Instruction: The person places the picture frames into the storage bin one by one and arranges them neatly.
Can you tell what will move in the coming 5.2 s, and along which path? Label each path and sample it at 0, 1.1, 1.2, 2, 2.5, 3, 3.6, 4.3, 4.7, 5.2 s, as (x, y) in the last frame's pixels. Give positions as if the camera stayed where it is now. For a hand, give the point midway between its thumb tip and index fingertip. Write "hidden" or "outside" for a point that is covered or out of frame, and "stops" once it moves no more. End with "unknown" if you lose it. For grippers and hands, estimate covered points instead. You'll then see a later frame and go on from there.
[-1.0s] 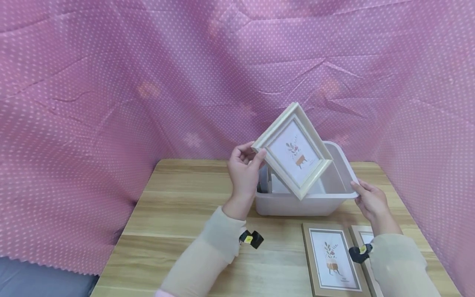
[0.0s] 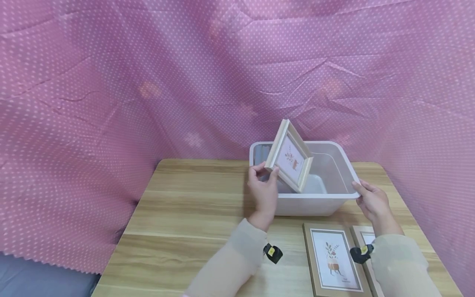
cream picture frame with molded border: (289, 158) (278, 160) (277, 160) (272, 163) stops
left hand: (269, 165) (274, 174) (273, 174) (271, 178) (270, 180) (269, 181) (261, 174) (250, 177) stops

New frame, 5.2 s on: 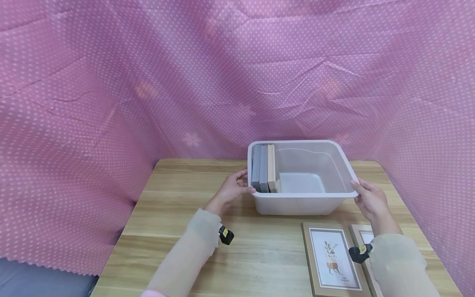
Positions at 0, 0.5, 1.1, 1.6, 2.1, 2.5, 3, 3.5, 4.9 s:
off-white picture frame: (368, 247) (368, 247) (368, 247) (368, 247) (368, 247) (368, 247) (368, 247) (393, 259) (398, 255)
right hand: (348, 178) (350, 182) (363, 179) (369, 194) (365, 207) (365, 218) (365, 226) stops

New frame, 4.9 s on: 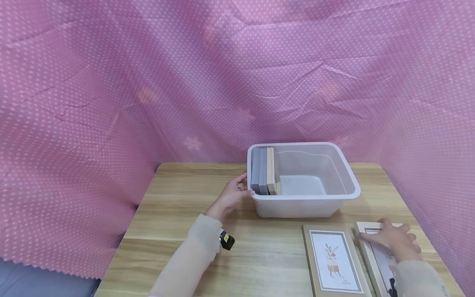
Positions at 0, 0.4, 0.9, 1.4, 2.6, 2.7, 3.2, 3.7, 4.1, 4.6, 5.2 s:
off-white picture frame: (389, 257) (393, 253) (392, 249) (396, 225) (386, 149) (380, 148) (348, 141) (321, 153) (311, 165) (302, 170) (294, 168)
right hand: (366, 227) (370, 219) (370, 216) (384, 205) (377, 146) (372, 144) (338, 141) (311, 152) (300, 163) (293, 172) (286, 173)

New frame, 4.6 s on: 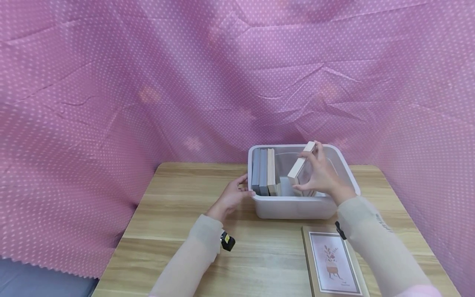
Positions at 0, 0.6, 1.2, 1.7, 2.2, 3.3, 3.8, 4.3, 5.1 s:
off-white picture frame: (302, 169) (294, 167) (288, 167) (281, 168) (281, 173) stops
right hand: (293, 172) (286, 172) (282, 173) (276, 176) (276, 180) (275, 177) (279, 172) (293, 169) (308, 211)

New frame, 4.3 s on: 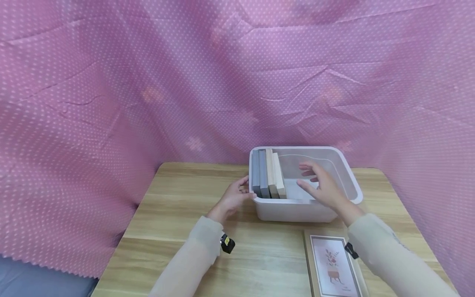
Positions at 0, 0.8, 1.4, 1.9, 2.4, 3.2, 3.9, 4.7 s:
brown wooden picture frame: (333, 267) (333, 267) (333, 267) (333, 267) (333, 267) (334, 271) (342, 274) (346, 270)
right hand: (295, 173) (309, 216) (306, 234) (309, 235) (312, 232) (314, 235) (315, 231) (326, 230)

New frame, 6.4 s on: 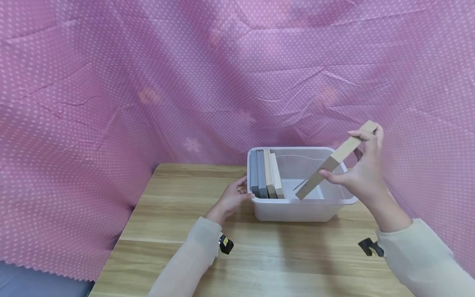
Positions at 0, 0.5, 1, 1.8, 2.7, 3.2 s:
brown wooden picture frame: (338, 159) (316, 156) (306, 166) (294, 170) (282, 177) (281, 174)
right hand: (331, 152) (308, 155) (298, 166) (287, 179) (278, 187) (277, 184)

